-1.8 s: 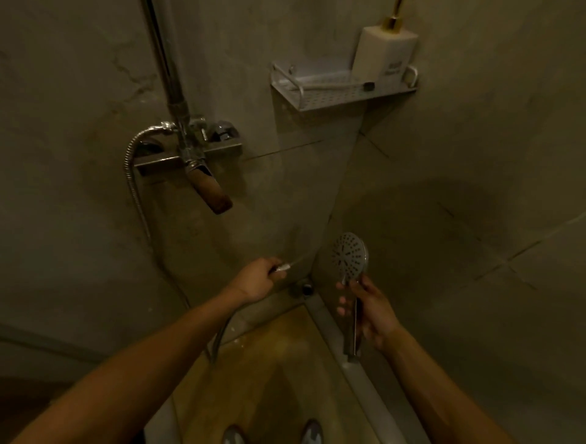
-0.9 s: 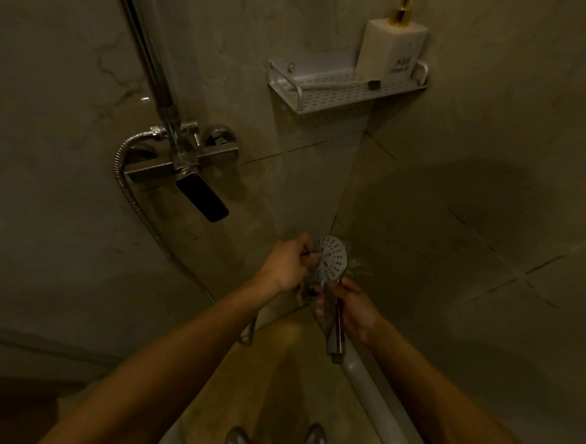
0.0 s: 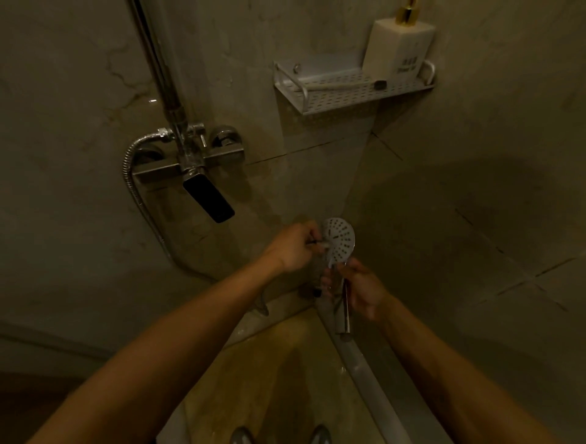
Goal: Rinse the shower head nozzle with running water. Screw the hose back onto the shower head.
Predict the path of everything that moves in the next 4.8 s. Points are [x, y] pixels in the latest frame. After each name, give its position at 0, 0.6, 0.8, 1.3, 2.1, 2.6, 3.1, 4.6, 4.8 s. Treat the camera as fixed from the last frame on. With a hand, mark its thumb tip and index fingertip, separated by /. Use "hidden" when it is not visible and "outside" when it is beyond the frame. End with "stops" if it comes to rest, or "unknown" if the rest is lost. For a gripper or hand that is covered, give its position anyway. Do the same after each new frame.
chrome handheld shower head: [340, 257] [339, 253] [339, 251] [339, 252] [329, 249] [325, 243] [326, 246] [365, 191] [354, 192]
flexible metal shower hose: [190, 271] [179, 285] [178, 287] [182, 283] [184, 278] [153, 257] [144, 261] [220, 288] [216, 290]
left hand: [323, 245]/[318, 242] [323, 237]/[319, 235] [301, 233]/[295, 231] [300, 237]/[292, 234] [303, 230]/[301, 227] [256, 212]/[256, 210] [257, 220]/[256, 220] [311, 279]/[306, 270] [303, 279]/[301, 271]
right hand: [335, 265]/[327, 259] [334, 261]/[327, 251] [335, 260]/[329, 252] [336, 258]/[330, 249] [326, 256]/[318, 247] [324, 251]/[317, 241] [324, 255]/[320, 244] [345, 202]/[350, 181] [329, 205]/[336, 181]

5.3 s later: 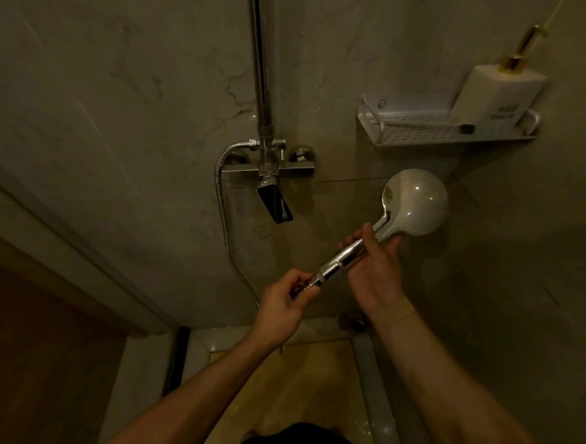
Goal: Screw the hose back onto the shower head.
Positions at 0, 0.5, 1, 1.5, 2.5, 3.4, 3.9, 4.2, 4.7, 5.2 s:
chrome handheld shower head: [392, 225] [378, 220] [394, 222] [387, 217] [370, 205] [369, 205] [365, 203] [358, 194] [365, 206] [357, 203]
flexible metal shower hose: [243, 279] [235, 274] [235, 271] [239, 271] [235, 267] [237, 265] [236, 264] [235, 261] stops
left hand: [317, 286]/[317, 281] [302, 280]/[308, 279] [314, 278]/[315, 274] [315, 276]/[313, 270] [317, 279]/[314, 274] [309, 273]/[305, 267] [310, 272]/[304, 266] [305, 268]/[300, 262] stops
right hand: [360, 226]/[382, 210] [342, 239]/[344, 223] [346, 231]/[349, 227] [323, 244]/[341, 232] [315, 233]/[331, 224] [316, 230]/[331, 208] [313, 232]/[326, 223] [329, 225]/[326, 210] [332, 234]/[330, 205] [330, 233]/[330, 206]

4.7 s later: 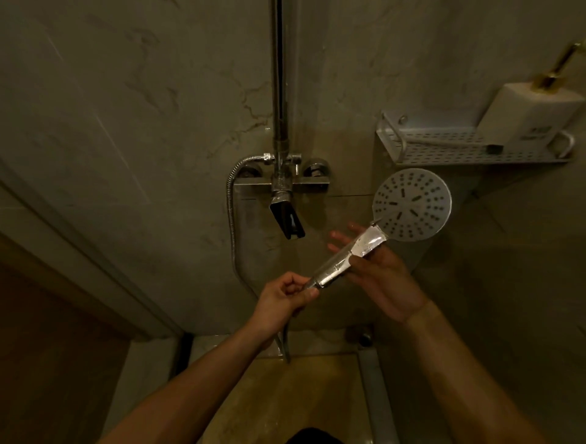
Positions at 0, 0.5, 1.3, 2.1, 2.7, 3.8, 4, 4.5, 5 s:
chrome handheld shower head: [385, 229] [375, 226] [384, 226] [379, 233] [375, 221] [362, 232] [360, 232] [372, 246] [351, 238]
flexible metal shower hose: [243, 280] [241, 282] [248, 284] [248, 283] [246, 286] [246, 289] [240, 292] [260, 292] [235, 292]
left hand: [318, 291]/[313, 286] [316, 293]/[311, 288] [327, 298]/[322, 296] [315, 297]/[311, 294] [312, 293]/[309, 292] [314, 297]/[306, 306] [324, 311]/[318, 315] [333, 319]/[324, 337] [323, 321]/[324, 324]
right hand: [348, 257]/[346, 226] [345, 256]/[346, 227] [347, 240]/[361, 225] [345, 255]/[343, 229] [339, 251]/[342, 227] [327, 236]/[326, 250] [332, 241]/[330, 250] [334, 251]/[345, 268] [329, 256]/[325, 247]

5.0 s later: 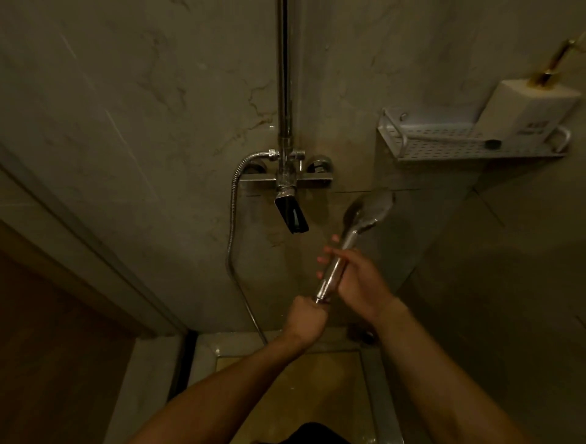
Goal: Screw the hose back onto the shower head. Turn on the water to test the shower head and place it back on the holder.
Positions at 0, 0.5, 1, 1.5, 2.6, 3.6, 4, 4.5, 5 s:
chrome handheld shower head: [353, 231] [347, 224] [357, 224] [432, 250] [486, 335] [541, 329] [529, 323] [506, 306] [493, 281]
flexible metal shower hose: [239, 288] [263, 291] [244, 287] [281, 334] stops
left hand: [326, 312]/[328, 314] [330, 311]/[327, 325] [347, 306]/[336, 305] [308, 250]/[301, 247] [291, 215]/[294, 216] [289, 222]/[290, 222] [288, 222]/[290, 223] stops
right hand: [332, 248]/[329, 240] [336, 254]/[329, 250] [339, 244]/[342, 237] [434, 253]/[419, 277] [491, 334]/[460, 363] [551, 328]/[509, 357] [541, 323]/[500, 355] [520, 300]/[491, 346] [504, 274]/[485, 319]

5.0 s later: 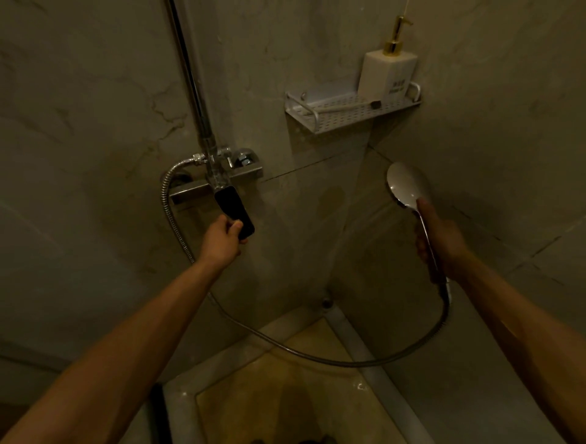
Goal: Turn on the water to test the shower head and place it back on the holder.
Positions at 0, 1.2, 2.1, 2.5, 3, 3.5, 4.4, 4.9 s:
chrome handheld shower head: [415, 205] [320, 217] [266, 113] outside hidden hidden hidden hidden
left hand: [239, 221]/[238, 225] [243, 221]/[237, 193] [249, 76]/[225, 41] [78, 13]/outside [40, 26]/outside [0, 6]/outside [1, 1]/outside [6, 2]/outside
right hand: [420, 197]/[419, 235] [316, 243]/[322, 224] [264, 161]/[258, 136] outside unknown

